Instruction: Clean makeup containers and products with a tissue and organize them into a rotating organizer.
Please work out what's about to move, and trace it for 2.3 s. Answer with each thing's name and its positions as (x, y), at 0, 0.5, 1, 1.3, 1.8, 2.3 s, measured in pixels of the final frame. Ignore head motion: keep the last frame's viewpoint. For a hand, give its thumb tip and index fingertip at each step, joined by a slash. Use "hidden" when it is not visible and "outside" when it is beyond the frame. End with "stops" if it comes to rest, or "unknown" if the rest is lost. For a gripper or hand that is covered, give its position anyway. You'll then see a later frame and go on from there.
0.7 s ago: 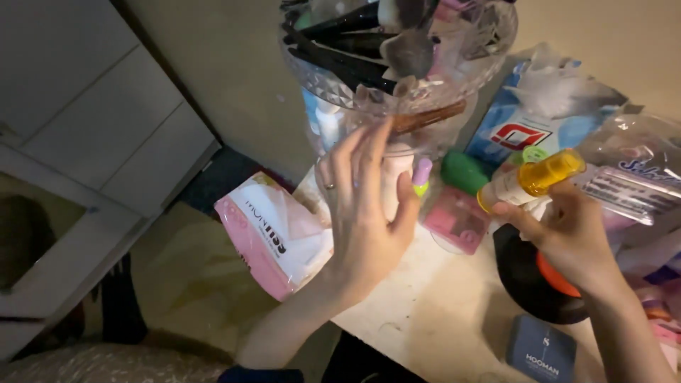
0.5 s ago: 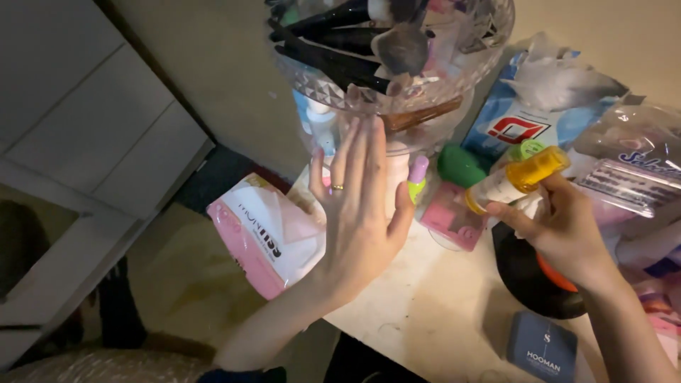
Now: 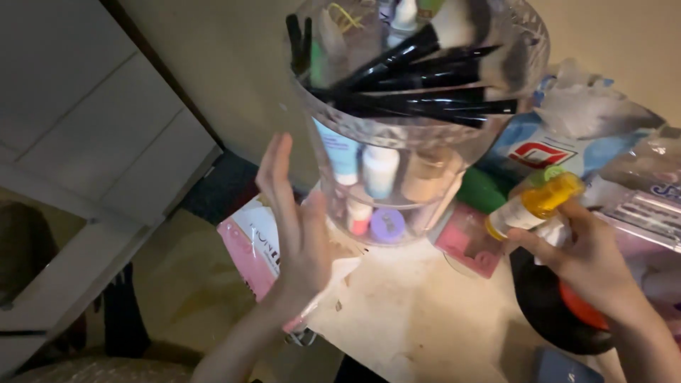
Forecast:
yellow spray bottle with white label: (533, 206) (539, 202) (557, 197) (519, 180) (473, 150) (526, 132)
crumpled white tissue: (553, 234) (559, 232) (572, 228) (534, 208) (490, 182) (537, 172)
left hand: (313, 193)/(278, 143) (352, 219)/(355, 168) (375, 229)/(379, 186) (385, 232)/(390, 191) (393, 241)/(397, 198) (428, 261)/(410, 190)
right hand: (516, 238)/(526, 208) (519, 234)/(528, 188) (528, 226)/(547, 196) (493, 203)/(529, 154) (462, 188)/(474, 144) (500, 166)/(520, 127)

